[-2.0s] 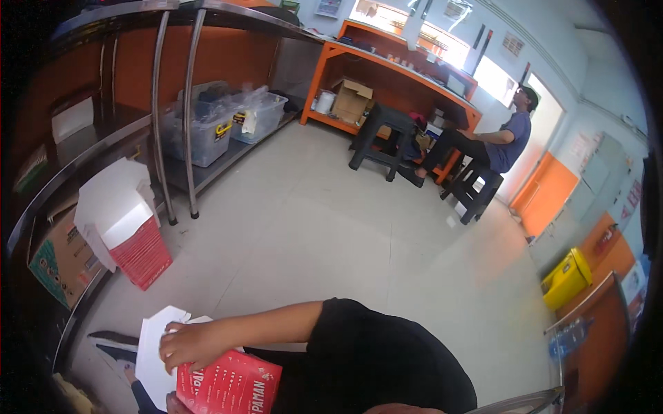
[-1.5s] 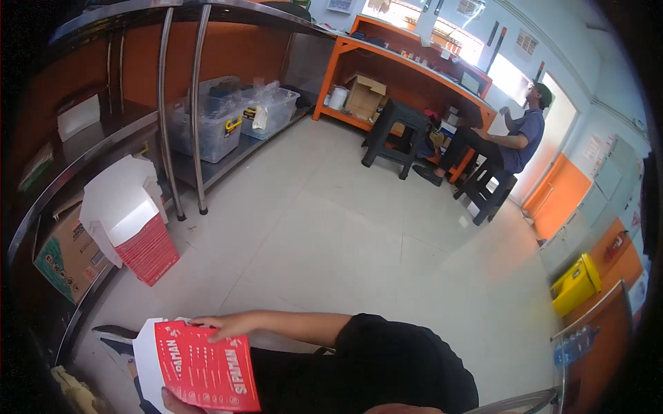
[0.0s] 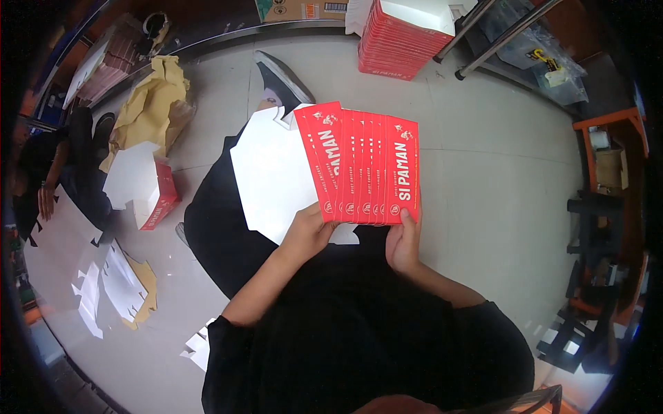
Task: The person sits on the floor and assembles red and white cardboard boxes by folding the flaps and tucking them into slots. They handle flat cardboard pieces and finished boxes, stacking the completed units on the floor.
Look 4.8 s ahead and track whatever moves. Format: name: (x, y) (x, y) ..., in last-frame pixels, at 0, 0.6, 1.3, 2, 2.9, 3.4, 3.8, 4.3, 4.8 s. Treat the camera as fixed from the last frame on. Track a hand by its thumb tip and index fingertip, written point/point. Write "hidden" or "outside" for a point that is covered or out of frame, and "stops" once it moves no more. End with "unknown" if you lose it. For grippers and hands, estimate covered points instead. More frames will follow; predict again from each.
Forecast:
stack of nested red and white boxes: (363, 168) (360, 172) (375, 191) (371, 196) (367, 200) (364, 188) (382, 153) (353, 198) (344, 198)
left hand: (343, 221)/(348, 208) (334, 239)/(340, 223) (332, 148)/(335, 126) (337, 158)/(340, 146) (321, 143)/(329, 126) (342, 146)/(342, 125) (341, 189)/(331, 139) (323, 189)/(322, 142) (307, 175)/(299, 143)
right hand: (403, 209)/(409, 186) (406, 163)/(408, 135) (360, 140)/(357, 132) (358, 152)/(358, 146) (352, 138)/(355, 142) (363, 138)/(363, 134) (424, 155)/(421, 161) (405, 200)/(414, 194) (328, 157)/(310, 139)

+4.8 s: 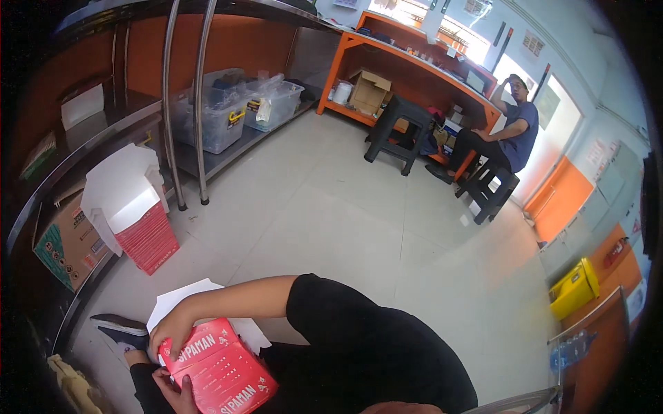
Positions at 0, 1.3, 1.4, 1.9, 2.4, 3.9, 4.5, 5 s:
stack of nested red and white boxes: (220, 371) (250, 373) (248, 377) (247, 377) (251, 378) (220, 338) (220, 365) (202, 356)
left hand: (188, 380)/(164, 366) (203, 395)/(187, 388) (179, 383)/(171, 380) (182, 385)/(190, 388) (183, 384)/(188, 386) (211, 377)/(197, 377) unknown
right hand: (178, 361)/(161, 361) (195, 369)/(192, 375) (195, 371)/(192, 377) (188, 377)/(183, 380) (193, 375)/(186, 380) (154, 332)/(146, 331) (165, 400)/(160, 404) (184, 413)/(174, 411)

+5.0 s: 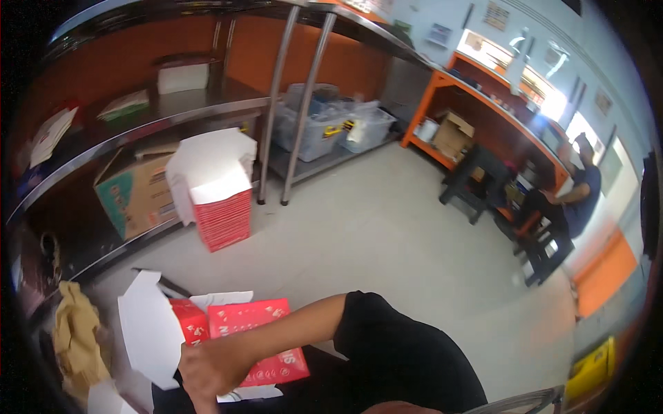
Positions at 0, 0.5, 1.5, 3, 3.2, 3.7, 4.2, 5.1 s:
stack of nested red and white boxes: (257, 342) (247, 348) (255, 357) (258, 352) (270, 349) (268, 348) (268, 351) (268, 360)
folded red and white box: (178, 329) (182, 338) (197, 360) (196, 376) (210, 366) (228, 371) (232, 374) (221, 376)
left hand: (195, 352)/(189, 341) (181, 332)/(176, 320) (188, 345)/(179, 336) (181, 344)/(177, 339) (177, 336)/(175, 331) (184, 342)/(193, 336) (213, 351)/(206, 339) (201, 349)/(196, 347)
right hand: (211, 387)/(201, 383) (227, 319)/(223, 302) (220, 337)/(205, 322) (203, 339)/(191, 334) (220, 332)/(205, 330) (221, 330)/(212, 329) (222, 336)/(213, 331) (214, 340)/(207, 335)

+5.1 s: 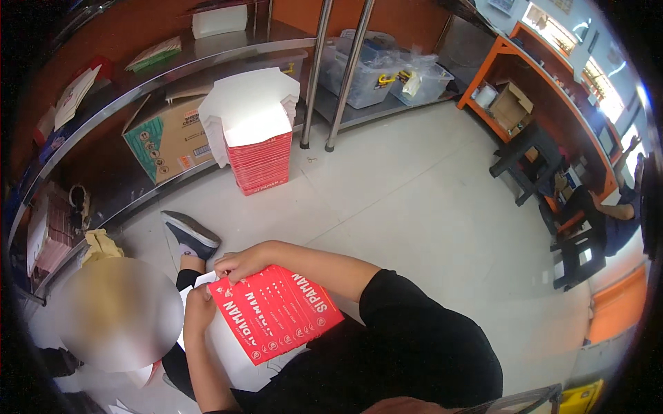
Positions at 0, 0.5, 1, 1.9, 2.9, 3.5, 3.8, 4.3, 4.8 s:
stack of nested red and white boxes: (285, 310) (283, 309) (286, 308) (287, 314) (289, 324) (288, 325) (272, 314) (269, 311) (274, 299)
folded red and white box: (236, 321) (236, 322) (243, 329) (246, 332) (260, 289) (260, 289) (229, 287) (222, 283) (230, 274)
left hand: (221, 292)/(217, 290) (227, 292)/(226, 289) (230, 295)/(227, 292) (233, 291)/(227, 286) (212, 303)/(230, 316) (234, 308)/(233, 317) (213, 319)/(214, 318) (214, 320)/(222, 308) (213, 317)/(219, 304)
right hand: (234, 284)/(228, 278) (227, 287)/(226, 282) (210, 280)/(230, 284) (213, 276)/(230, 281) (288, 252)/(291, 268) (293, 253)/(290, 266) (341, 260)/(311, 242) outside/(577, 398) (546, 349)/(563, 335)

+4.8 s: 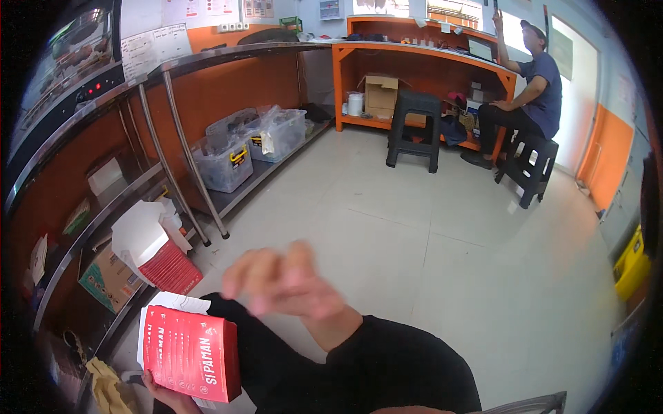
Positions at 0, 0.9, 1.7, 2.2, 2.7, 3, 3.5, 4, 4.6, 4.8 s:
stack of nested red and white boxes: (191, 354) (198, 365) (198, 355) (205, 355) (209, 351) (212, 355) (204, 354) (209, 354) (216, 349) (221, 350)
folded red and white box: (151, 339) (174, 359) hidden hidden hidden hidden hidden hidden hidden hidden
folded red and white box: outside outside (119, 377) (159, 354) (166, 358) (163, 357) (164, 359) (179, 357) (194, 356) (198, 356)
left hand: (149, 370)/(153, 362) (188, 382)/(182, 382) (143, 389)/(139, 388) (171, 351)/(173, 346) (162, 332)/(161, 323) (162, 331)/(162, 324) (169, 339)/(170, 331) (170, 335)/(164, 323) (181, 332)/(180, 329) (186, 334)/(184, 331)
right hand: (315, 318)/(283, 291) (155, 369)/(147, 369) (186, 337)/(172, 326) (191, 338)/(173, 325) (190, 336)/(173, 322) (192, 337)/(175, 324) (180, 331)/(176, 326) (180, 315)/(188, 319) (191, 317)/(196, 324) (193, 316)/(196, 321)

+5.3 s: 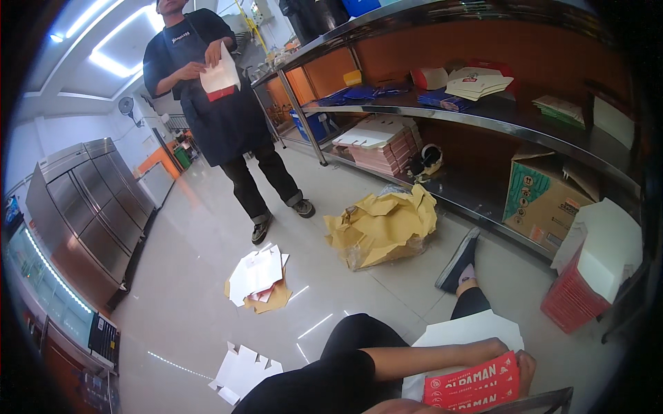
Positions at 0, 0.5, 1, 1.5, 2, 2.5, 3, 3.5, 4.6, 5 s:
stack of nested red and white boxes: (473, 398) (482, 408) (473, 409) (496, 409) (495, 409) (471, 406) (468, 410) outside (463, 411) (463, 411)
folded red and white box: (470, 377) (501, 368) (497, 369) hidden hidden hidden hidden hidden hidden hidden
flat red and white box blank: (243, 374) (243, 374) (243, 374) (243, 374) (243, 374) (240, 371) (270, 343) (281, 325) (421, 300) (397, 285)
left hand: (503, 366)/(502, 362) (456, 351)/(470, 358) (459, 348)/(460, 361) (492, 372)/(493, 360) (495, 375)/(498, 353) (273, 347)/(251, 349) (312, 338)/(309, 332) (319, 325)/(320, 320) (399, 302)/(421, 302) (415, 302)/(419, 295)
right hand: (520, 357)/(515, 355) (523, 384)/(515, 383) (527, 388)/(516, 389) (569, 364)/(564, 369) (543, 325)/(547, 322) (491, 340)/(489, 337) (474, 354)/(472, 351) (417, 364)/(411, 357) (425, 365)/(423, 370) (443, 330)/(443, 315)

